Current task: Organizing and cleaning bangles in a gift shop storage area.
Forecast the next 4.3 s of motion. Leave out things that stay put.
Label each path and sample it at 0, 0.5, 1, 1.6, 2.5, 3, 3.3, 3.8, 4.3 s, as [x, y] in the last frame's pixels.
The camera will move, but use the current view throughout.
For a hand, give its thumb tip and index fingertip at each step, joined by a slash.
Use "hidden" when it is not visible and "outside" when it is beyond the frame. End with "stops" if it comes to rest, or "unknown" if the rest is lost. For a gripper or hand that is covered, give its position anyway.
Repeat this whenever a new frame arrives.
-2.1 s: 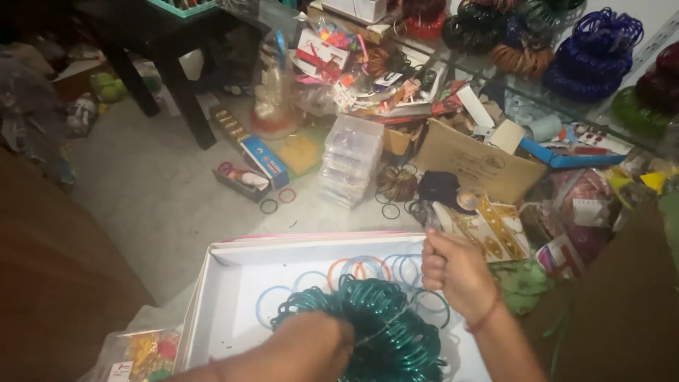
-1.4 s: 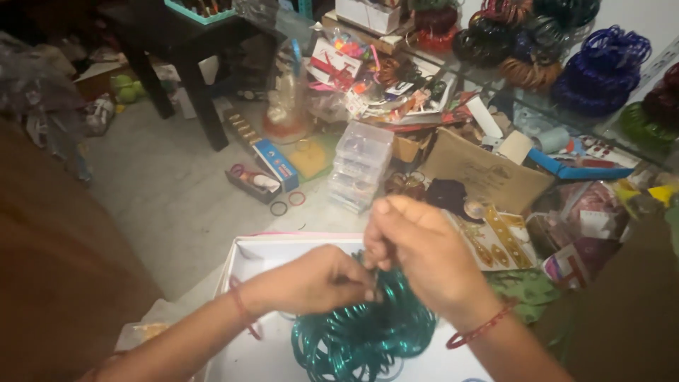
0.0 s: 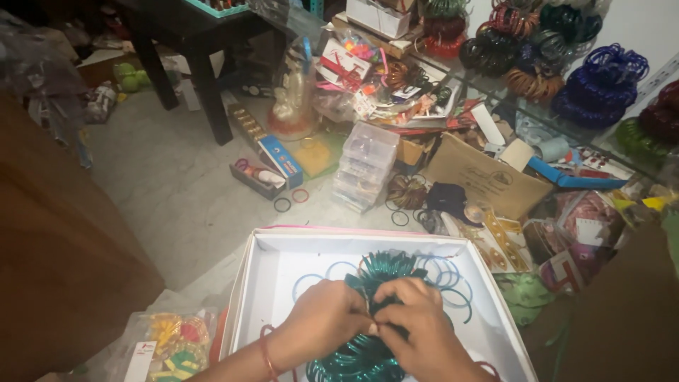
bundle of teal-green bangles: [369, 320] [377, 317] [379, 325] [375, 327] [386, 333] [391, 338] [394, 336] [361, 299] [352, 297]
left hand: [372, 331]/[363, 326] [376, 343]/[369, 335] [374, 338]/[378, 340] [380, 336]/[381, 338] [319, 304]/[307, 294] [362, 337]/[363, 334] [365, 343]/[374, 347] [322, 279]/[335, 284] [327, 280]/[311, 270]
right hand: [378, 333]/[380, 328] [390, 351]/[384, 341] [395, 343]/[396, 332] [387, 353]/[393, 344] [429, 362]/[429, 337] outside/[462, 374] outside/[431, 321] [395, 375]/[411, 312] [350, 363]/[355, 299]

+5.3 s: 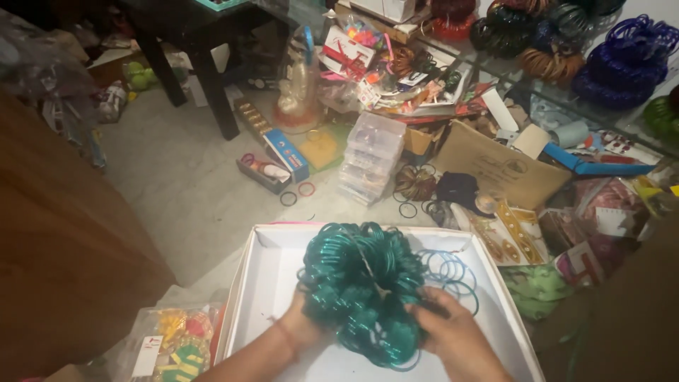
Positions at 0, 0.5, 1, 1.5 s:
bundle of teal-green bangles: [363, 292] [363, 256] [356, 271] [371, 259]
left hand: [358, 298]/[363, 274] [328, 281]/[345, 275] [342, 255]/[358, 240] [368, 284]/[371, 258]
right hand: [415, 308]/[414, 293] [405, 285]/[421, 261] [400, 274]/[406, 249] [313, 299]/[328, 222]

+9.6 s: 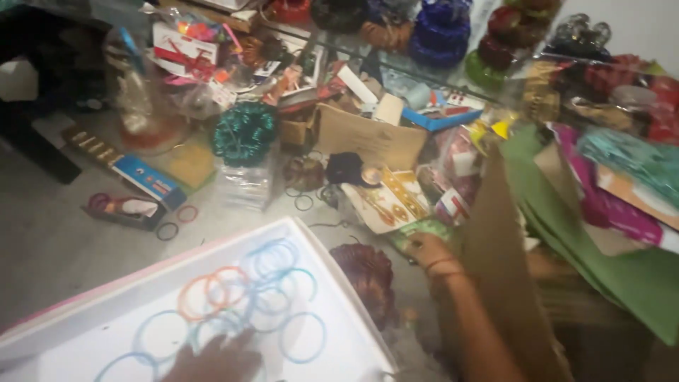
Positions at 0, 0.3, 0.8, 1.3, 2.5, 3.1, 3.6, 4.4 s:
bundle of copper-orange bangles: [363, 280] [348, 294] [350, 290] [347, 277] [350, 285] [391, 279] [396, 310] [390, 311]
left hand: outside/[247, 369] [339, 281]/[360, 252] [356, 265]/[361, 252] [356, 266]/[359, 254] [335, 241]/[324, 245] [355, 272]/[364, 248] [361, 280]/[382, 265] [355, 325]/[364, 289]
right hand: [403, 245]/[404, 241] [361, 266]/[364, 257] [303, 299]/[314, 287] unknown

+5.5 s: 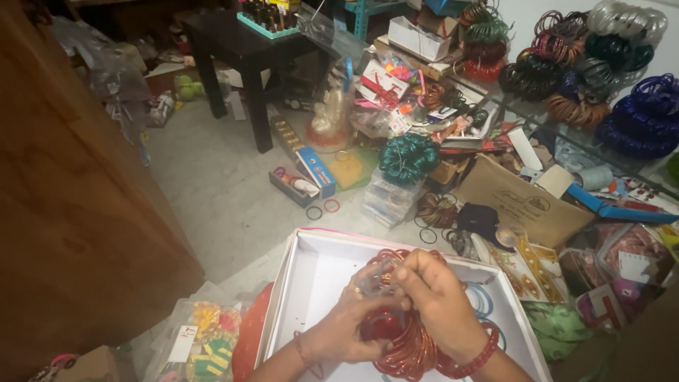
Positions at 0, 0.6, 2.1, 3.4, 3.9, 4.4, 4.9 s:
bundle of copper-orange bangles: [405, 316] [400, 329] [401, 320] [389, 322] [390, 329] [392, 324] [386, 326]
left hand: [384, 348]/[402, 304] [379, 320]/[378, 311] [370, 322]/[368, 315] [368, 334]/[353, 328] [377, 334]/[367, 317] [366, 326]/[364, 314] [360, 324]/[360, 312]
right hand: [399, 273]/[402, 284] [403, 264]/[401, 272] [425, 252]/[429, 233] [406, 293]/[412, 312] [398, 290]/[401, 296] [450, 273]/[438, 282] [376, 316]/[371, 303]

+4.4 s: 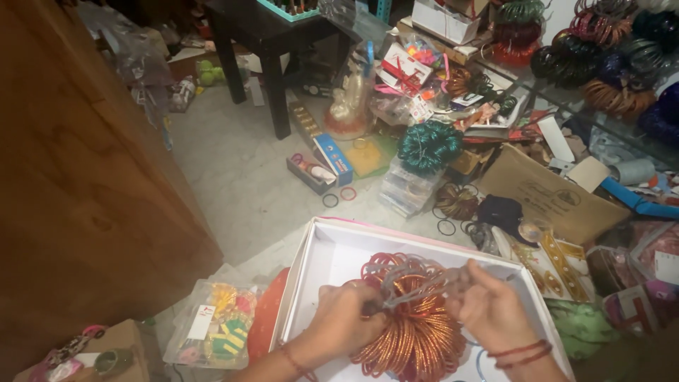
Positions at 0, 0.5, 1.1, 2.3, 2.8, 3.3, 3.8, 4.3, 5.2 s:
right hand: [471, 269]/[458, 278] [393, 309]/[388, 296] [401, 304]/[403, 293] [439, 298]/[442, 295] [403, 301]/[392, 291] [429, 299]/[429, 299] [425, 288]/[420, 281] [401, 285]/[396, 282] [405, 297]/[388, 286]

